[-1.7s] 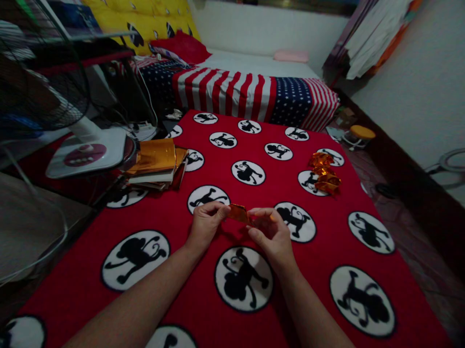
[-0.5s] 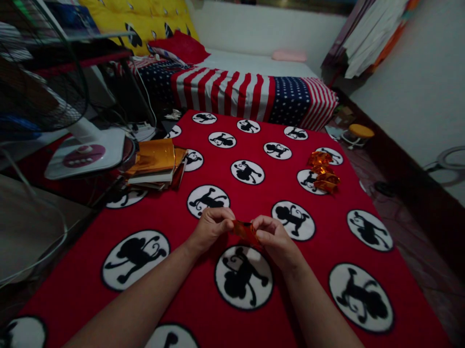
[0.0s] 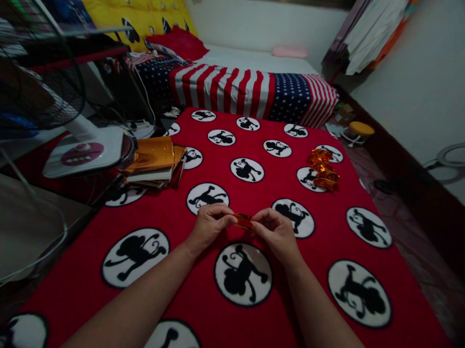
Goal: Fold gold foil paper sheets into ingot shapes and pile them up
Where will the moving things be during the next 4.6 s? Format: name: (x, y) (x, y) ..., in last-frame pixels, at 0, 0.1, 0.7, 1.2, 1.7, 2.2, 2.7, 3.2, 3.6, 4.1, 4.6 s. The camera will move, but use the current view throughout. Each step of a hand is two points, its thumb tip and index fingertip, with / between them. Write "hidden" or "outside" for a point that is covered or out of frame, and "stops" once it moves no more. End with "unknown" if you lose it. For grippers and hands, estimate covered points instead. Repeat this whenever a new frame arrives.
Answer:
right hand: (251, 222)/(254, 223) (251, 223)/(254, 223) (249, 221)/(251, 213) (253, 218)/(252, 220) (252, 219)/(250, 221) (251, 221)/(252, 222) (251, 224)/(252, 219) (253, 223)/(254, 228) (253, 223)/(255, 229) (254, 223)/(255, 230) (255, 222)/(251, 226)

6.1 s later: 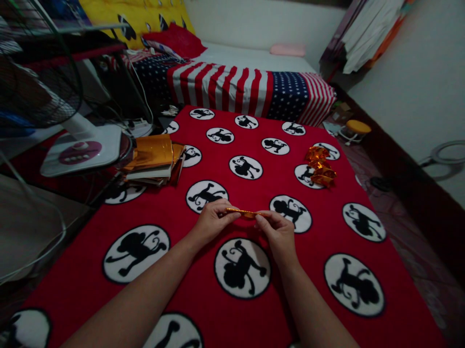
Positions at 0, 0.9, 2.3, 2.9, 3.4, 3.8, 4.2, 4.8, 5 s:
left hand: (240, 214)/(241, 214) (239, 210)/(238, 208) (235, 206)/(233, 206) (237, 208)/(237, 200) (238, 213)/(239, 202) (237, 213)/(243, 203) (241, 213)/(243, 206) (234, 209)/(238, 202) (236, 209)/(236, 196)
right hand: (258, 216)/(255, 215) (247, 220)/(256, 211) (261, 214)/(255, 213) (257, 213)/(254, 208) (253, 215)/(251, 207) (248, 211)/(248, 206) (250, 212)/(250, 207) (258, 209)/(258, 205) (256, 211)/(255, 209)

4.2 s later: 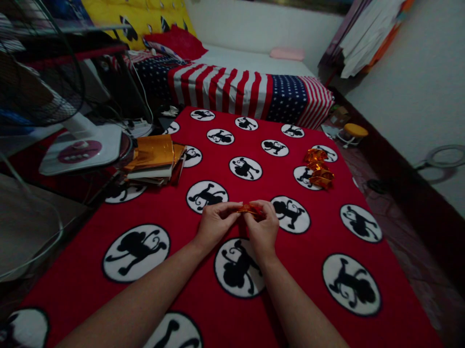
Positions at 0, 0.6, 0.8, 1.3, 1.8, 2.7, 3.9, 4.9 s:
left hand: (241, 213)/(243, 206) (234, 209)/(238, 202) (236, 209)/(236, 196) (232, 210)/(239, 204) (231, 208)/(231, 211) (237, 197)/(232, 202) (233, 197)/(231, 202) (232, 198)/(229, 205)
right hand: (250, 212)/(250, 207) (258, 209)/(257, 205) (255, 211)/(255, 209) (253, 213)/(252, 211) (255, 213)/(255, 213) (251, 200)/(257, 208) (258, 201)/(258, 209) (256, 204)/(258, 212)

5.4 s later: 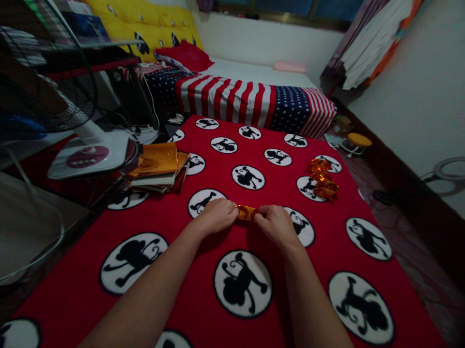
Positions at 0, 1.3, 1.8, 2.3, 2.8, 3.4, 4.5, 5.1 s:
right hand: (258, 216)/(260, 225) (259, 219)/(263, 228) (259, 220)/(262, 229) (258, 221)/(261, 229) (257, 206)/(263, 227) (256, 213)/(263, 226) (254, 219)/(257, 230) (254, 218)/(258, 230)

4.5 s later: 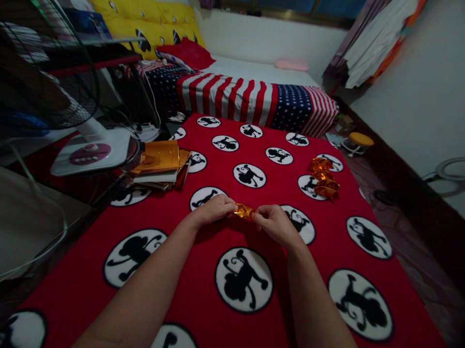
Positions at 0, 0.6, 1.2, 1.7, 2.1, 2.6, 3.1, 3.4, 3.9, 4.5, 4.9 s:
folded gold foil ingot: (243, 212) (245, 212) (249, 206) (251, 203) (254, 201) (323, 190) (327, 188) (331, 184) stops
left hand: (236, 208)/(229, 217) (237, 208)/(230, 217) (242, 201)/(230, 214) (239, 202)/(231, 209) (242, 199)/(236, 208) (240, 194)/(233, 207) (239, 194)/(234, 207) (239, 195)/(234, 207) (239, 195)/(233, 207) (223, 183)/(224, 187) (166, 174)/(165, 164)
right hand: (255, 216)/(258, 228) (256, 215)/(259, 228) (258, 206)/(261, 220) (261, 200)/(261, 211) (262, 206)/(263, 214) (330, 203)/(327, 207) (338, 203)/(334, 204) (339, 195)/(336, 197) (349, 205)/(353, 201) (256, 203)/(252, 201) (257, 202)/(252, 201)

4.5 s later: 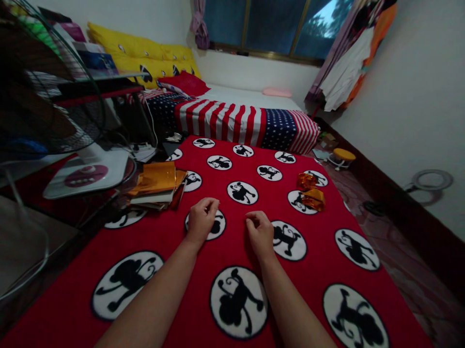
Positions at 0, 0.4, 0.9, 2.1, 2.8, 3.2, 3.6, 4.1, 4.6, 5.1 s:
folded gold foil ingot: (313, 198) (313, 198) (313, 198) (313, 198) (313, 196) (316, 196) (330, 187) (324, 187) (316, 185) (317, 186)
flat gold foil sheet: (157, 177) (157, 177) (157, 180) (230, 200) (229, 200) (228, 201) (229, 200) (230, 199) (229, 199) (235, 207)
left hand: (217, 201)/(218, 206) (162, 194)/(162, 185) (157, 196)/(153, 193) (238, 223)/(240, 207) (238, 223)/(239, 207) (238, 222)/(239, 207) (238, 223)/(239, 207) (237, 222)/(239, 207) (238, 222)/(238, 207) (246, 244)/(255, 226)
right hand: (249, 220)/(245, 218) (250, 219)/(245, 218) (250, 220)/(245, 219) (263, 213)/(264, 208) (318, 202)/(327, 198) (327, 201)/(327, 199) (341, 193)/(342, 189) (335, 191)/(336, 187) (321, 188)/(321, 182) (260, 230)/(250, 213)

